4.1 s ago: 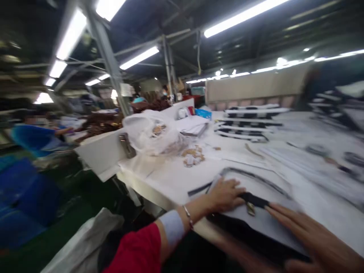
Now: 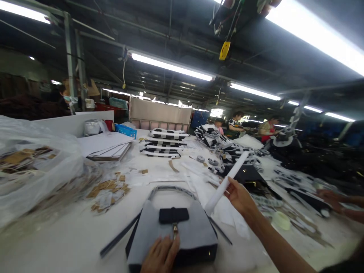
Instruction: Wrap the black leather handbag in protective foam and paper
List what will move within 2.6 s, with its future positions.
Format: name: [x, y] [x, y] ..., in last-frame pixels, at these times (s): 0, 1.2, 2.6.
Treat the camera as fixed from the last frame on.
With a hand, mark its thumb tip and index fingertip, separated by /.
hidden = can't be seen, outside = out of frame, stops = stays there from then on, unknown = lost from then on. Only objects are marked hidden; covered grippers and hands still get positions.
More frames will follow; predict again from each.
black leather handbag with white cover sheet: [172, 231] [177, 226] [176, 223]
white foam roll: [226, 184] [176, 261] [157, 248]
left hand: [169, 253]/[182, 235] [173, 256]/[183, 241] [178, 243]/[184, 233]
right hand: [228, 177]/[228, 179] [176, 257]/[172, 270] [194, 251]/[189, 228]

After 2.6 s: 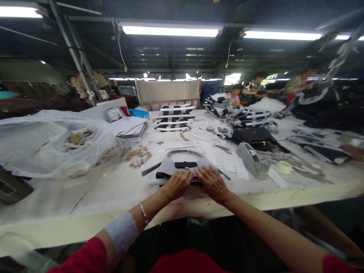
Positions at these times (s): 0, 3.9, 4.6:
black leather handbag with white cover sheet: [185, 169] [183, 162] [172, 154]
white foam roll: [173, 182] [170, 174] [173, 155]
left hand: [187, 179]/[191, 175] [178, 171]/[184, 164] [167, 164]/[162, 159]
right hand: [199, 184]/[194, 171] [254, 189]/[253, 189] [212, 148]/[211, 145]

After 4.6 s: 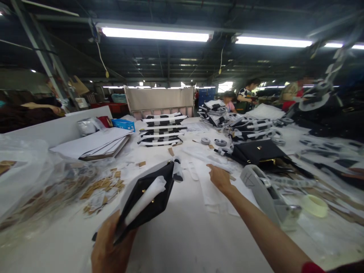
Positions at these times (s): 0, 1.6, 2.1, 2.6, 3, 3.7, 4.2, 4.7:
black leather handbag with white cover sheet: [145, 197] hidden hidden [134, 190] [135, 186] [142, 187] [145, 194] [137, 190]
white foam roll: [146, 199] hidden hidden [132, 190] [135, 183] [144, 185] [148, 193] [138, 188]
white wrapping paper strip: [213, 171] [213, 169] [199, 171] [218, 158] [219, 203] [199, 214] [179, 230] [190, 212]
right hand: [210, 174]/[207, 168] [212, 165]/[212, 162] [182, 167]/[182, 167] [206, 141]/[208, 144] [198, 171]/[187, 169] [194, 187]/[193, 178] [188, 251]/[186, 238] [194, 198]/[188, 197]

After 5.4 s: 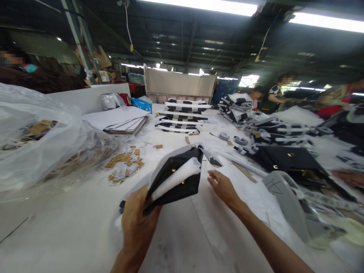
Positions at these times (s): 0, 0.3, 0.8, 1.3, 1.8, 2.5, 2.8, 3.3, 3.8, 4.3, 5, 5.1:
black leather handbag with white cover sheet: [172, 179] [179, 200] [182, 205] [183, 206] [184, 204] [183, 205] [183, 208] [184, 206] [187, 209] [186, 210] [185, 207] [186, 204]
white foam roll: [175, 178] [179, 219] [180, 228] [151, 230] [153, 226] [153, 230] [149, 229] [145, 230] [145, 228] [144, 230] [147, 226] [147, 222]
white wrapping paper strip: [209, 212] [212, 243] [208, 268] [195, 165] [199, 167] [201, 186] [204, 218] [204, 210] [207, 237] [207, 236] [207, 225] [207, 222]
left hand: [157, 198]/[152, 187] [174, 216]/[183, 206] [185, 228]/[193, 216] [188, 247]/[195, 227] [188, 240]/[195, 224] [192, 244]/[202, 231] [193, 249]/[197, 234] [208, 236]/[213, 218] [195, 246]/[214, 236] [198, 239]/[214, 234] [200, 243]/[216, 237] [200, 242]/[216, 237]
right hand: [211, 179]/[208, 173] [216, 237]/[205, 228] [220, 266]/outside [183, 175]/[188, 173] [193, 172]/[197, 172] [203, 203]/[200, 206] [214, 237]/[197, 225] [207, 241]/[199, 229] outside outside [199, 188]/[200, 173] [201, 189]/[202, 180]

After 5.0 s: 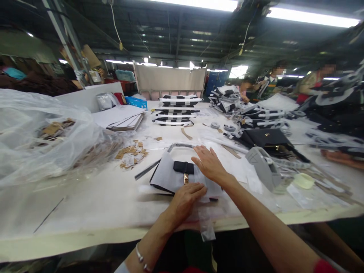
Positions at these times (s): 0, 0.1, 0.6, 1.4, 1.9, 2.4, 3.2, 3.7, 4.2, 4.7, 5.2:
white wrapping paper strip: [202, 184] [202, 184] [203, 192] [202, 180] [200, 181] [200, 180] [199, 176] [199, 174] [199, 175] [202, 178] [202, 178]
left hand: [198, 196]/[208, 191] [198, 196]/[208, 191] [195, 195]/[205, 188] [199, 195]/[202, 194] [198, 194]/[205, 190] [199, 194]/[205, 189] [199, 191]/[198, 190] [197, 188]/[199, 188] [201, 196]/[203, 194] [199, 194]/[205, 190] [200, 194]/[204, 190]
right hand: [195, 161]/[195, 152] [197, 165]/[198, 160] [197, 175]/[195, 168] [206, 195]/[202, 196] [216, 230]/[204, 223] unknown

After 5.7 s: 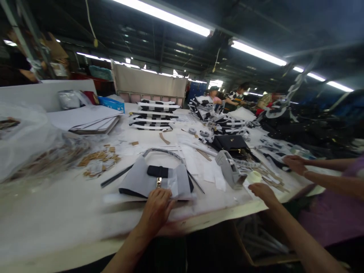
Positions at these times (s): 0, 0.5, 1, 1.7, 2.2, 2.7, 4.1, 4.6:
black leather handbag with white cover sheet: [158, 180] [158, 179] [159, 178] [159, 180] [159, 180] [153, 181] [165, 181] [165, 179]
white foam roll: [131, 199] [129, 199] [129, 199] [136, 198] hidden hidden [149, 205] [147, 202]
white wrapping paper strip: [172, 181] [171, 181] [173, 184] [169, 179] [168, 178] [166, 182] [176, 176] [180, 174]
left hand: [171, 197]/[173, 194] [171, 200]/[172, 197] [170, 200]/[173, 197] [171, 202]/[171, 200] [158, 187]/[157, 182] [155, 189]/[153, 184] unknown

